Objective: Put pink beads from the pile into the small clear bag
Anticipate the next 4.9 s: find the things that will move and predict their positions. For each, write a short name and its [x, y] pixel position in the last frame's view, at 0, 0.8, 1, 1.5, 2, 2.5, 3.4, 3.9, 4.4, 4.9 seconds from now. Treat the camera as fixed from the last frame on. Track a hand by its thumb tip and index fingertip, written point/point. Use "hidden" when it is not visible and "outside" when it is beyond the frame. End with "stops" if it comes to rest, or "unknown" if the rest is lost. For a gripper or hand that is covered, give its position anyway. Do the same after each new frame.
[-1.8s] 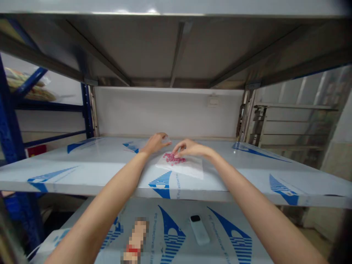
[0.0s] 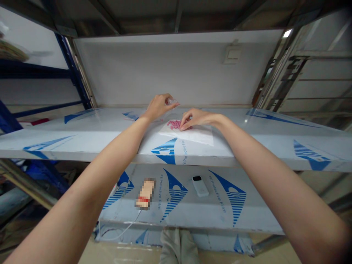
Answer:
left hand: [178, 104]/[173, 102] [185, 106]/[180, 104] [181, 105]/[176, 102] [182, 106]/[178, 104] [186, 105]/[181, 102] [179, 100]/[174, 99] [186, 103]/[181, 100] [174, 99]/[169, 99] [184, 105]/[179, 103] [177, 101]/[171, 99]
right hand: [179, 130]/[180, 128] [185, 100]/[187, 99] [185, 122]/[184, 120] [183, 104]/[184, 105] [187, 93]/[189, 99] [171, 128]/[171, 127] [191, 88]/[189, 90] [169, 127]/[169, 127] [182, 99]/[182, 100] [174, 115]/[174, 113]

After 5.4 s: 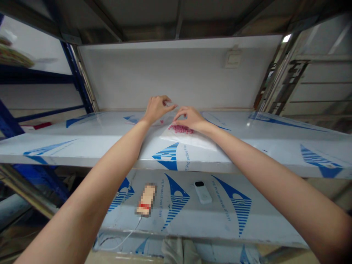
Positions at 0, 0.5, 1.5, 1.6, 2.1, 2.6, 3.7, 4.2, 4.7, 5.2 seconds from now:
small clear zip bag: [168, 109] [174, 113] [166, 110] [167, 111] [175, 114] [173, 111] [178, 113] [178, 110] [182, 107] [184, 110]
left hand: [176, 106]/[171, 103] [184, 109]/[178, 108] [177, 106]/[171, 105] [177, 107]/[172, 105] [185, 109]/[180, 107] [183, 106]/[177, 102] [185, 108]/[181, 105] [179, 97]/[178, 100] [180, 94]/[179, 97] [184, 95]/[182, 98]
right hand: [173, 122]/[173, 122] [182, 106]/[180, 107] [175, 132]/[175, 132] [174, 125]/[175, 124] [182, 105]/[182, 108] [184, 101]/[185, 99] [183, 98]/[182, 110] [181, 104]/[186, 106] [190, 96]/[193, 87] [190, 97]/[200, 89]

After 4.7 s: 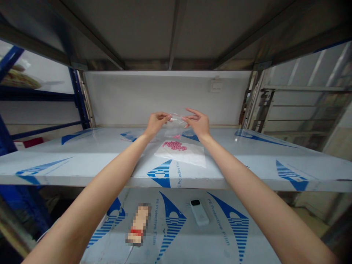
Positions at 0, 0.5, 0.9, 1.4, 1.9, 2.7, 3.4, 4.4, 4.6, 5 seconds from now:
small clear zip bag: [175, 127] [176, 129] [176, 127] [179, 129] [180, 130] hidden hidden hidden hidden [217, 141]
small clear zip bag: hidden hidden hidden hidden hidden [150, 139] [178, 128] [179, 128] [179, 129] [177, 131]
left hand: [173, 116]/[172, 118] [176, 117]/[174, 119] [175, 116]/[174, 117] [178, 119]/[177, 121] [172, 118]/[174, 121] [151, 140]/[152, 133] [179, 130]/[174, 131] [179, 132]/[179, 133] stops
right hand: [181, 118]/[184, 110] [182, 119]/[189, 112] [181, 117]/[187, 112] [179, 120]/[180, 122] [183, 118]/[184, 121] [196, 126]/[201, 131] [178, 123]/[177, 127] [177, 125]/[178, 125] [178, 126]/[177, 124] [177, 128]/[175, 122]

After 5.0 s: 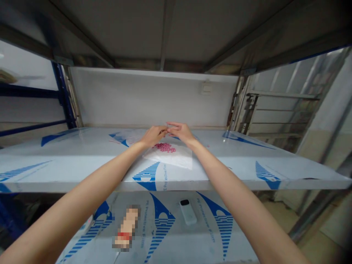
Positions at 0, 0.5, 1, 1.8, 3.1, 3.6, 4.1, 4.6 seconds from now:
small clear zip bag: [167, 133] [166, 134] [160, 129] [168, 135] [159, 128] [161, 130] stops
left hand: [168, 131]/[168, 137] [166, 131]/[165, 136] [166, 133]/[162, 137] [164, 132]/[161, 137] [164, 127]/[159, 123] [166, 129]/[163, 126] [168, 132]/[165, 130] [167, 131]/[163, 129]
right hand: [166, 130]/[165, 124] [166, 130]/[165, 127] [167, 132]/[166, 131] [171, 133]/[167, 131] [173, 141]/[172, 140] [172, 142]/[171, 142] [175, 121]/[172, 124] [169, 145]/[168, 144]

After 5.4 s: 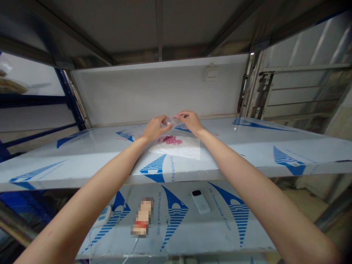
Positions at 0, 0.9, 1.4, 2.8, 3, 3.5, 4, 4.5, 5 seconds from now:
right hand: [175, 116]/[174, 118] [174, 120]/[174, 120] [175, 133]/[172, 134] [177, 116]/[176, 119] [174, 128]/[173, 128] [175, 124]/[176, 124] [178, 119]/[177, 121] [175, 138]/[174, 138] [173, 122]/[173, 123]

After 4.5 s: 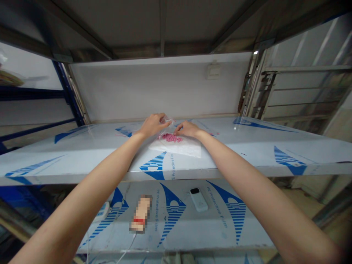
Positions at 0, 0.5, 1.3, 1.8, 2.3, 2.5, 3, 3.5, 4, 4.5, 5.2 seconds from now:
small clear zip bag: [166, 125] [167, 125] [167, 125] [167, 125] [168, 124] [168, 125] [172, 123] [172, 125] [188, 115] [198, 122] [210, 131]
left hand: [170, 122]/[165, 124] [173, 123]/[167, 125] [171, 122]/[164, 125] [172, 124]/[167, 125] [171, 118]/[169, 115] [165, 113]/[165, 116] [167, 112]/[165, 114] [169, 114]/[168, 117] [162, 119]/[164, 114] unknown
right hand: [175, 136]/[174, 135] [174, 119]/[173, 120] [177, 136]/[176, 137] [173, 120]/[172, 122] [170, 118]/[175, 120] [172, 118]/[173, 117] [176, 111]/[177, 107] [172, 115]/[174, 115] [192, 105]/[191, 104] [191, 111]/[192, 112] [171, 122]/[172, 123]

